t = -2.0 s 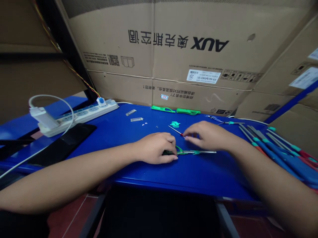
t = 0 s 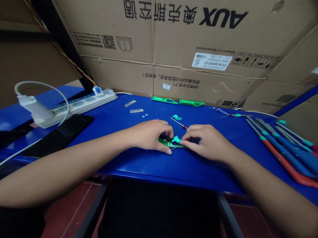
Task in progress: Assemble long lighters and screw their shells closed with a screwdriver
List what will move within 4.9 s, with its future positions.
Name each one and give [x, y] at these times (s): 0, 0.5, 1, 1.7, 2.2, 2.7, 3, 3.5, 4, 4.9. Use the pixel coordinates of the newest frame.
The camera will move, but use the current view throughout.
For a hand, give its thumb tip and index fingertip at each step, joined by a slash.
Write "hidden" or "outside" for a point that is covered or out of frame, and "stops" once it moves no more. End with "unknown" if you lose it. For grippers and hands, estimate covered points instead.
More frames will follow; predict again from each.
left hand: [171, 153]/[172, 139] [170, 155]/[173, 138] [167, 148]/[175, 139] [168, 147]/[174, 143] [168, 148]/[178, 137] [175, 148]/[180, 140] [174, 148]/[180, 140] [174, 149]/[180, 141] [174, 149]/[178, 142] [174, 148]/[175, 139]
right hand: [182, 142]/[181, 144] [181, 144]/[179, 146] [182, 144]/[180, 148] [182, 145]/[180, 148] [179, 146]/[179, 147] [187, 149]/[183, 148] [184, 148]/[184, 145] [184, 147]/[182, 145] [183, 150]/[185, 149] [174, 142]/[174, 147]

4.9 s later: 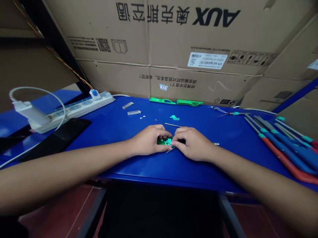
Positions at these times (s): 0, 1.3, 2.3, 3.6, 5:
green long lighter body with metal nozzle: [169, 143] [175, 145] [171, 143] [175, 142] [177, 141]
left hand: [173, 149]/[174, 140] [165, 145]/[167, 146] [165, 145]/[165, 146] [167, 143]/[170, 144] [178, 114]/[178, 118]
right hand: [173, 143]/[173, 148] [185, 148]/[180, 149] [183, 148]/[169, 147] [186, 145]/[183, 146] [175, 117]/[177, 118]

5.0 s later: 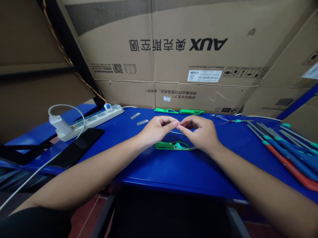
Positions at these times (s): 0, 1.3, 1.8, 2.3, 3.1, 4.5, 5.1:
clear lighter fuel tank: [135, 116] [140, 109] [149, 113] [141, 115] [172, 137] [176, 138] [174, 142]
left hand: [180, 124]/[181, 127] [148, 108]/[146, 109] [155, 114]/[157, 114] [147, 119]/[145, 117] [174, 140]/[178, 139] [175, 138]/[178, 138] [172, 140]/[176, 141]
right hand: [178, 126]/[180, 126] [185, 133]/[184, 135] [191, 132]/[192, 134] [189, 131]/[191, 135] [183, 139]/[182, 142] [183, 141]/[183, 145] [181, 142]/[179, 144]

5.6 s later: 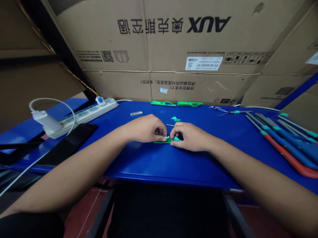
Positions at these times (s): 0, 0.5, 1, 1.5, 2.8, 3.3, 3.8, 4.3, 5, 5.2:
left hand: [165, 140]/[165, 139] [165, 143]/[166, 140] [166, 143]/[167, 141] [166, 142]/[167, 141] [168, 142]/[169, 141] [168, 143]/[169, 141] [163, 130]/[163, 131] [166, 139]/[164, 138] [167, 142]/[165, 138] [167, 142]/[165, 138]
right hand: [172, 144]/[172, 140] [173, 140]/[173, 140] [175, 140]/[173, 141] [176, 140]/[174, 141] [172, 139]/[173, 140] [175, 138]/[172, 139] [175, 136]/[174, 138] [175, 137]/[174, 139] [178, 142]/[173, 142] [180, 141]/[173, 140]

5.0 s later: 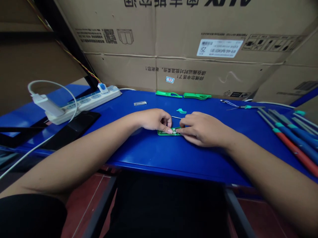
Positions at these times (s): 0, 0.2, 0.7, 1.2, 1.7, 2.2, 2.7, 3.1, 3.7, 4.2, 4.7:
green long lighter body with metal nozzle: [176, 134] [176, 133] [179, 133] [180, 133] [181, 132] [181, 133] [182, 132] [185, 133] stops
green lighter shell cover: [197, 95] [197, 95] [197, 95] [197, 95] [197, 95] [197, 95] [197, 95] [197, 95] [197, 95] [196, 95] [194, 88]
left hand: [172, 134]/[169, 130] [171, 134]/[169, 130] [171, 134]/[172, 129] [171, 134]/[176, 132] [171, 134]/[177, 129] [171, 133]/[174, 129] [171, 132]/[175, 129] [171, 133]/[174, 129] [171, 133]/[176, 129] [163, 96]/[161, 102] [171, 105]/[173, 85]
right hand: [183, 134]/[178, 134] [185, 134]/[178, 133] [186, 136]/[179, 134] [186, 136]/[180, 133] [191, 133]/[186, 130] [188, 133]/[185, 134] [187, 130]/[185, 133] [201, 130]/[198, 130] [200, 128]/[197, 129] [204, 100]/[204, 97] [206, 92]/[203, 94]

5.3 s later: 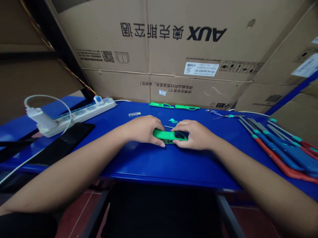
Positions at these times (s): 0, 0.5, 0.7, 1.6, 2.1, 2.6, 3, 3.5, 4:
green long lighter body with metal nozzle: [174, 142] [174, 141] [174, 142] [172, 142] [171, 143] [176, 143] [176, 143] [177, 142] [180, 126]
green lighter shell cover: [168, 136] [167, 138] [167, 138] [168, 137] [168, 139] [171, 140] [169, 140] [171, 139] [174, 123]
left hand: [164, 146]/[163, 135] [158, 145]/[163, 138] [158, 145]/[164, 137] [160, 144]/[169, 137] [161, 145]/[168, 138] [165, 142]/[168, 140] [164, 145]/[165, 140] [166, 143]/[162, 140] [168, 127]/[167, 131]
right hand: [175, 142]/[170, 134] [173, 143]/[168, 136] [174, 143]/[167, 135] [174, 142]/[169, 135] [174, 144]/[170, 138] [180, 137]/[179, 134] [181, 147]/[184, 143] [196, 146]/[196, 144] [188, 127]/[183, 125]

